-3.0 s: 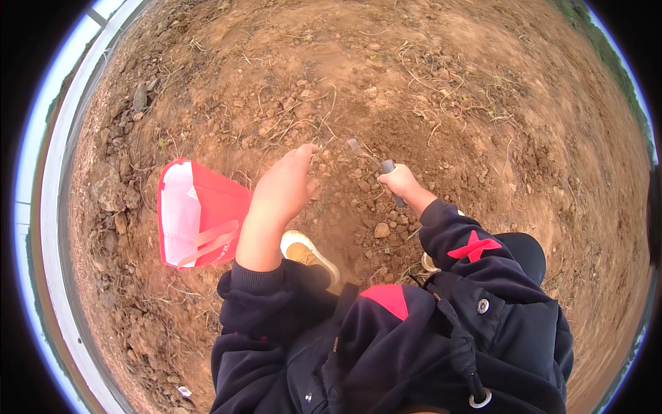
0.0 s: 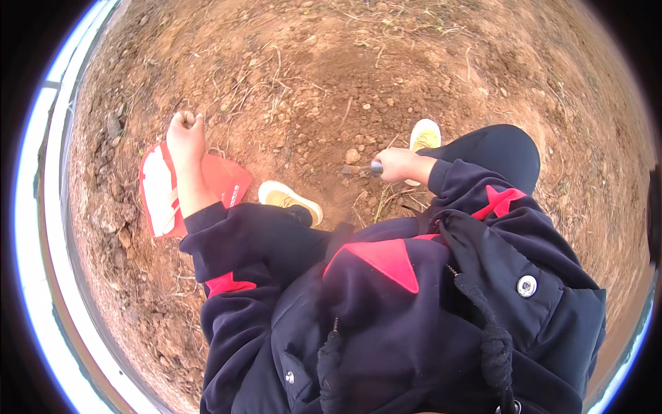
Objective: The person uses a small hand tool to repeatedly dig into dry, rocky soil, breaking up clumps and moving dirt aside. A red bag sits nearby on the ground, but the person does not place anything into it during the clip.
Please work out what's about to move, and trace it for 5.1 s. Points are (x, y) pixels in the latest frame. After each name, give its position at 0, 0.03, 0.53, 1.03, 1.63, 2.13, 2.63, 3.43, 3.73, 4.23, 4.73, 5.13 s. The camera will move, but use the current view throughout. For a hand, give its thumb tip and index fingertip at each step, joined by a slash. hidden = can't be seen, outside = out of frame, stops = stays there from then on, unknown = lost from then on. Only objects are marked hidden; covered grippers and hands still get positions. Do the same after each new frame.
small hand hoe with gray handle: (372, 169) (372, 165) (456, 59) (520, 241) (480, 236) (481, 297) (485, 276) (455, 280) (477, 284) (497, 315) (510, 282) (502, 259)
left hand: (200, 115)/(192, 124) (203, 116)/(194, 126) (247, 124)/(241, 121) (253, 111)/(248, 100) (425, 75)/(428, 63) (415, 70)/(416, 63) (544, 115)/(542, 113) (586, 253)/(578, 259) (581, 255)/(574, 264) (579, 245)/(573, 257) (586, 241)/(580, 255) (584, 240)/(578, 253)
right hand: (387, 175)/(380, 172) (386, 171)/(379, 168) (451, 76)/(447, 68) (514, 240)/(513, 240) (477, 246)/(475, 244) (477, 301)/(475, 301) (483, 278)/(479, 280) (449, 283)/(458, 280) (472, 282)/(471, 281) (494, 309)/(495, 309) (510, 273)/(510, 275) (502, 250)/(500, 251)

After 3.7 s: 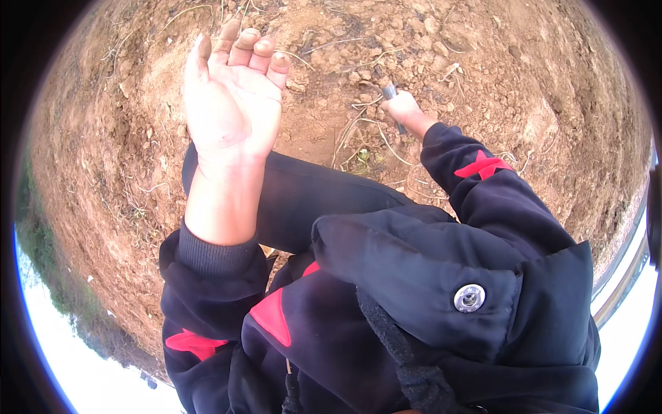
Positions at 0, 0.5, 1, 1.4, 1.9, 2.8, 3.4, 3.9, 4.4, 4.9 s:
small hand hoe with gray handle: (388, 94) (431, 73) (374, 39) (339, 64) (401, 64) (343, 60) (326, 83) (416, 76) (470, 54) (488, 54)
left hand: (199, 42)/(237, 27) (191, 48)/(230, 28) (168, 51)/(209, 24) (166, 65)/(208, 36) (171, 60)/(210, 35) (199, 25)/(249, 1) (179, 47)/(228, 19) (189, 41)/(225, 25) (188, 55)/(221, 39) (249, 46)/(276, 38)
right hand: (385, 107)/(384, 104) (422, 84)/(422, 77) (357, 45)/(360, 44) (325, 70)/(328, 73) (387, 72)/(392, 75) (335, 67)/(339, 68) (314, 95)/(324, 89) (402, 84)/(401, 82) (448, 57)/(465, 36) (467, 60)/(481, 38)

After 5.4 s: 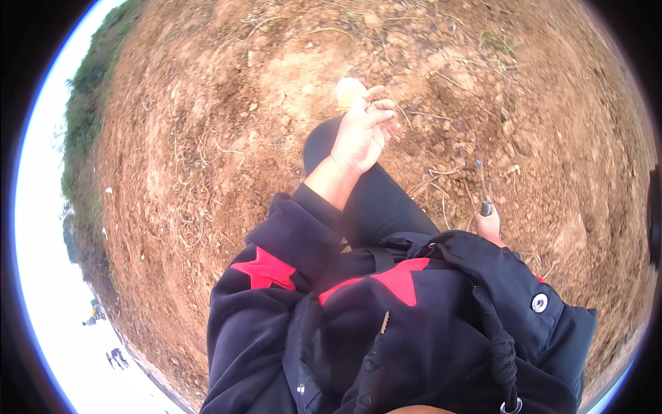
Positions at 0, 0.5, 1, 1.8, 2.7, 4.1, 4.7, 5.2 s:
small hand hoe with gray handle: (486, 203) (410, 44) (337, 197) (334, 192) (230, 194) (249, 172) hidden hidden
red tote bag with white lining: hidden (288, 398) (288, 398) (288, 398) (288, 398) (288, 398) (284, 402) outside
left hand: (386, 112)/(379, 90) (194, 232)/(183, 224) (198, 272)/(188, 267) (202, 288)/(193, 278) (199, 282)/(209, 272) (238, 269)/(240, 265) (321, 387)/(329, 377) outside
right hand: (475, 212)/(485, 196) (393, 64)/(396, 47) (345, 190)/(335, 186) (344, 199)/(337, 186) (225, 200)/(230, 194) (255, 182)/(256, 174) (132, 187)/(146, 175) (121, 247)/(128, 238)

